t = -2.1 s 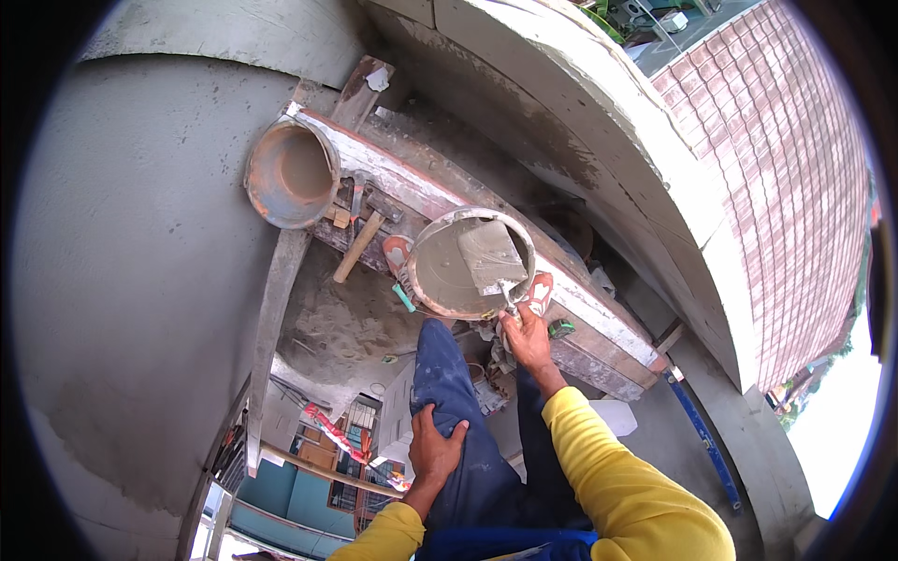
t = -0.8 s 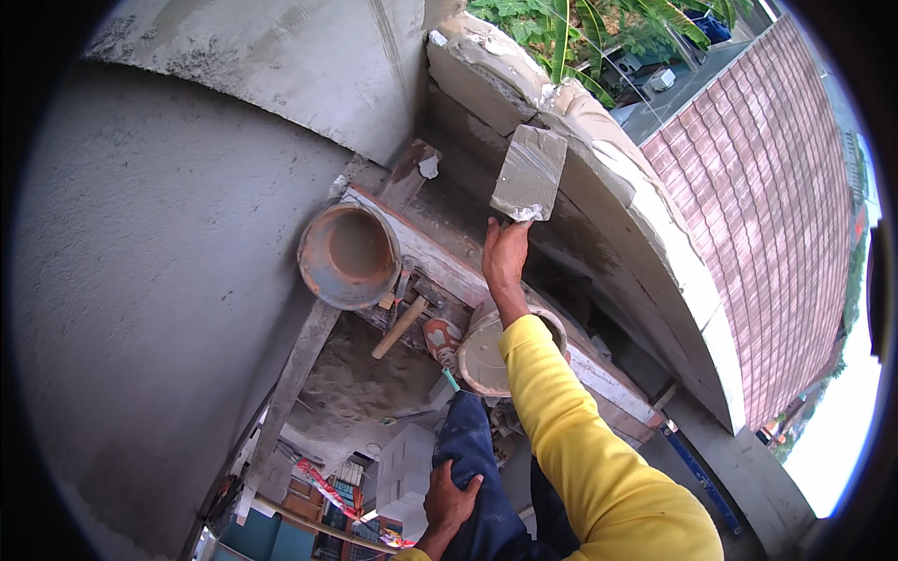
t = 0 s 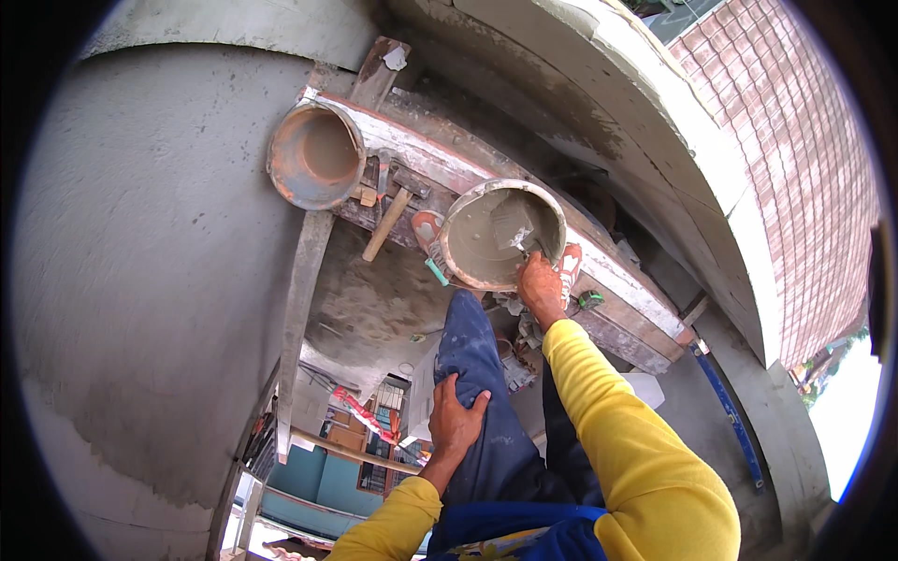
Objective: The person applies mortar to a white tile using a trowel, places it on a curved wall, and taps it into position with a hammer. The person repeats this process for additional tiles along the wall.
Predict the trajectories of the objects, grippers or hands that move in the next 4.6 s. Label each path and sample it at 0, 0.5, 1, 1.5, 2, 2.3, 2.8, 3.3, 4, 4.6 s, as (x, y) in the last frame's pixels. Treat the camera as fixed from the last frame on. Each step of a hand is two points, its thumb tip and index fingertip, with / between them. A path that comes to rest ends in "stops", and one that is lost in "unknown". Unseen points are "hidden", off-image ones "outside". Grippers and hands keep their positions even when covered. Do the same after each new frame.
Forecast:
steel trowel with wooden handle: (515, 227) (512, 225) outside outside outside (277, 76) (577, 218) (615, 214) (561, 379) (537, 237)
right hand: (517, 267)/(533, 260) (523, 275)/(537, 265) outside (333, 6)/outside (263, 17)/outside (317, 178)/(334, 119) (628, 265)/(631, 236) (651, 268)/(660, 249) (601, 400)/(607, 380) (590, 292)/(594, 278)

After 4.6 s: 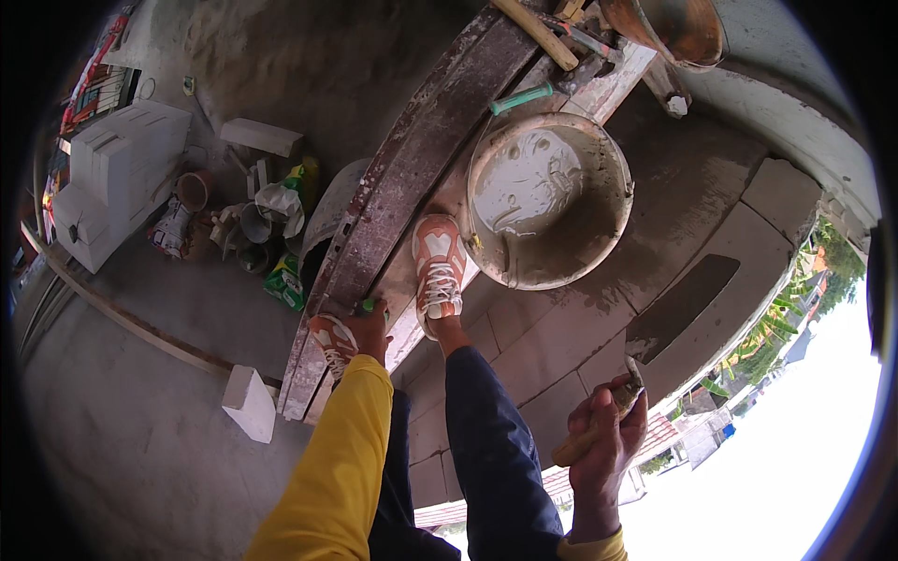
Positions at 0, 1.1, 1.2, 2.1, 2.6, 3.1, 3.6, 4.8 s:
steel trowel with wooden handle: (678, 311) (536, 338) (501, 346) (408, 437) (424, 433) (384, 411) (370, 399) (383, 406)
small green packet: (368, 306) (508, 57) stops
left hand: (383, 296)/(344, 304) (333, 357)/(329, 359) (320, 369)/(317, 370) (374, 488)/(353, 475) (375, 481)/(355, 469) (374, 482)/(355, 467) (369, 482)/(347, 466) (366, 486)/(349, 473)
right hand: (609, 393)/(613, 384) (504, 434)/(527, 408) (483, 442)/(507, 415) (407, 447)/(417, 437) (418, 439)/(428, 429) (415, 450)/(424, 440) (395, 454)/(408, 433) (402, 445)/(412, 438)

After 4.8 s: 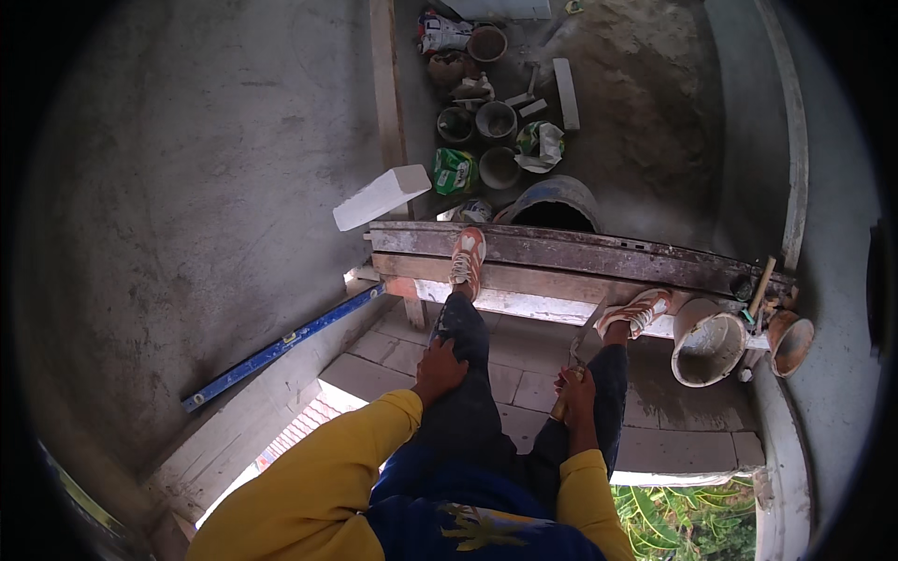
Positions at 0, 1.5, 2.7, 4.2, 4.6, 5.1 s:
steel trowel with wooden handle: (585, 337) (667, 334) (650, 347) stops
left hand: (466, 364)/(449, 340) (539, 357)/(519, 328) (528, 307)/(501, 286) (568, 382)/(567, 343) (571, 377)/(566, 342) (572, 365)/(563, 335)
right hand: (562, 367)/(566, 369) (641, 389)/(647, 381) (619, 385)/(629, 376) stops

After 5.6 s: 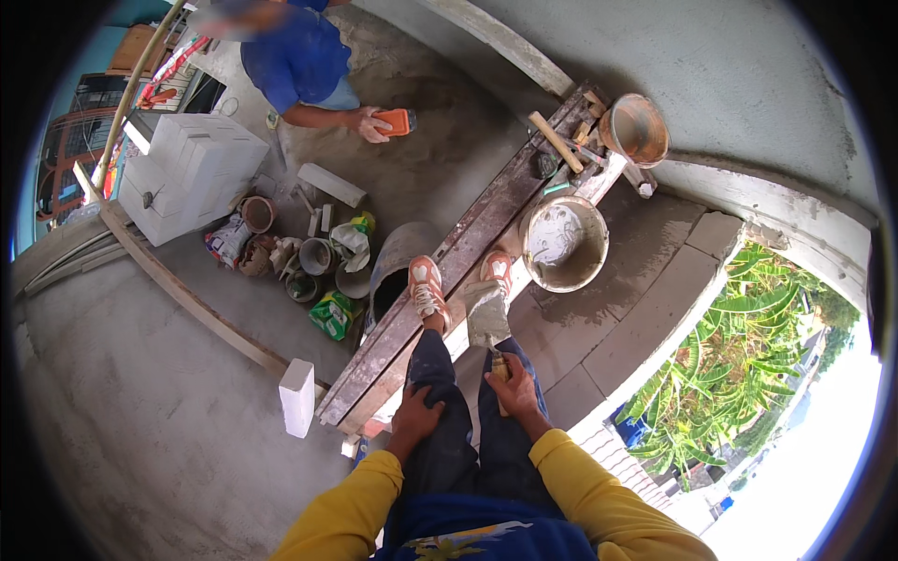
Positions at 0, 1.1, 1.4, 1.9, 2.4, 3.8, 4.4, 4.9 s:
steel trowel with wooden handle: (487, 317) (502, 314) (503, 315) (496, 313) (496, 314) (534, 304) (531, 301) (531, 297)
orange plastic box: (393, 123) (393, 123) (393, 123) (393, 123) (393, 123) (507, 177) (517, 176) (519, 185)
left hand: (442, 405)/(427, 386) (382, 288)/(370, 283) (321, 239)/(299, 226) (316, 237)/(304, 232) (373, 291)/(365, 283) (499, 194)/(493, 169) (512, 192)/(503, 186) (494, 201)/(490, 192)
right hand: (487, 375)/(503, 355) (502, 369)/(511, 353) (499, 369)/(509, 354) (494, 371)/(508, 354) (491, 371)/(507, 353) (508, 361)/(524, 349) (508, 359)/(519, 349) (510, 350)/(521, 340)

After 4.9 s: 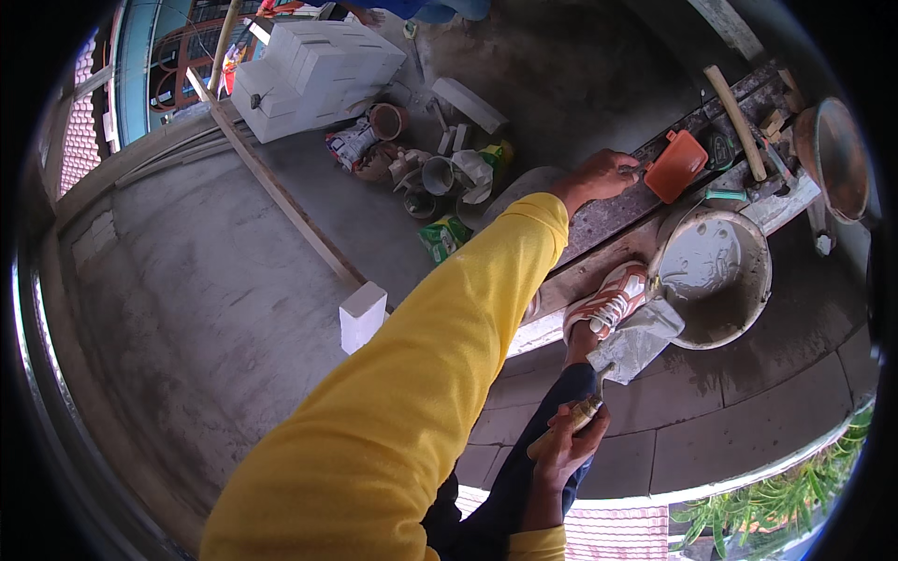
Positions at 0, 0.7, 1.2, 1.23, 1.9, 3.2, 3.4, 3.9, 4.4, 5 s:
steel trowel with wooden handle: (633, 345) (603, 325) (598, 321) (595, 321) (595, 321) (596, 319) (593, 320) (595, 319) stops
left hand: (635, 177)/(634, 162) (346, 167)/(339, 154) (498, 407)/(476, 354) (498, 406)/(476, 352) (505, 400)/(485, 354) (489, 369)/(479, 338) (497, 396)/(483, 353) (489, 400)/(482, 356) (449, 304)/(440, 289) (378, 213)/(367, 204)
right hand: (567, 408)/(591, 397) (558, 400)/(579, 388) (551, 395)/(580, 379) (550, 395)/(579, 379) (556, 392)/(574, 383) (556, 389)/(579, 370) stops

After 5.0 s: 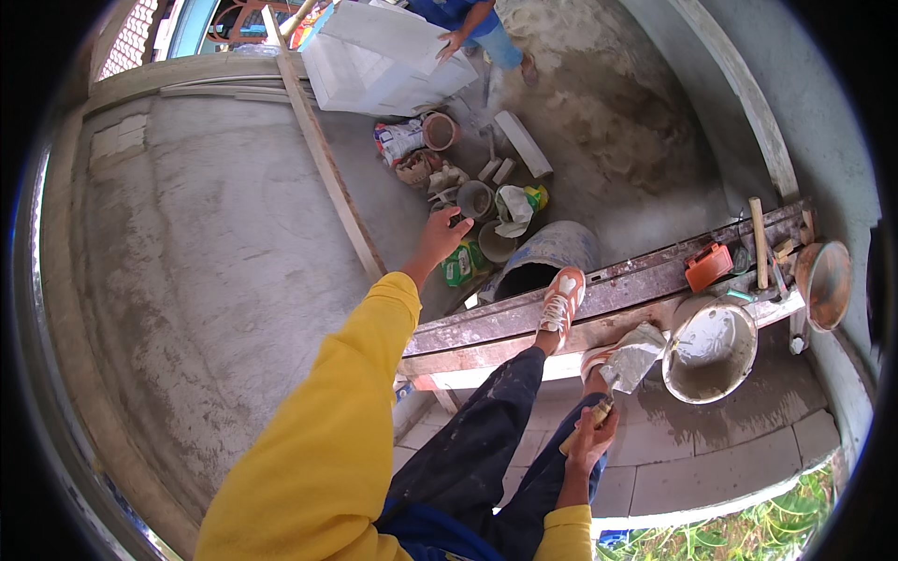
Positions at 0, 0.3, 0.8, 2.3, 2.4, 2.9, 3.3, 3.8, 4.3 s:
steel trowel with wooden handle: (631, 360) (633, 361) (634, 361) (758, 367) (777, 411) (794, 371) (750, 306) (770, 359) (710, 343)
large white block: (386, 35) (386, 35) (386, 35) (603, 399) (627, 446) (663, 462) (601, 427) (612, 433) (614, 345)
left hand: (472, 220)/(458, 208) (466, 165)/(450, 166) (450, 152)/(445, 171) (533, 321)/(535, 315) (559, 355)/(561, 347) (578, 373)/(598, 378) (539, 384)/(527, 350) (555, 432)/(551, 377) (547, 386)/(555, 367)
right hand: (589, 408)/(602, 400) (589, 408)/(602, 402) (588, 410)/(603, 402) (715, 419)/(721, 400) (717, 464)/(728, 443) (710, 451)/(738, 433) (680, 401)/(708, 389) (700, 418)/(709, 417) (694, 362)/(696, 370)

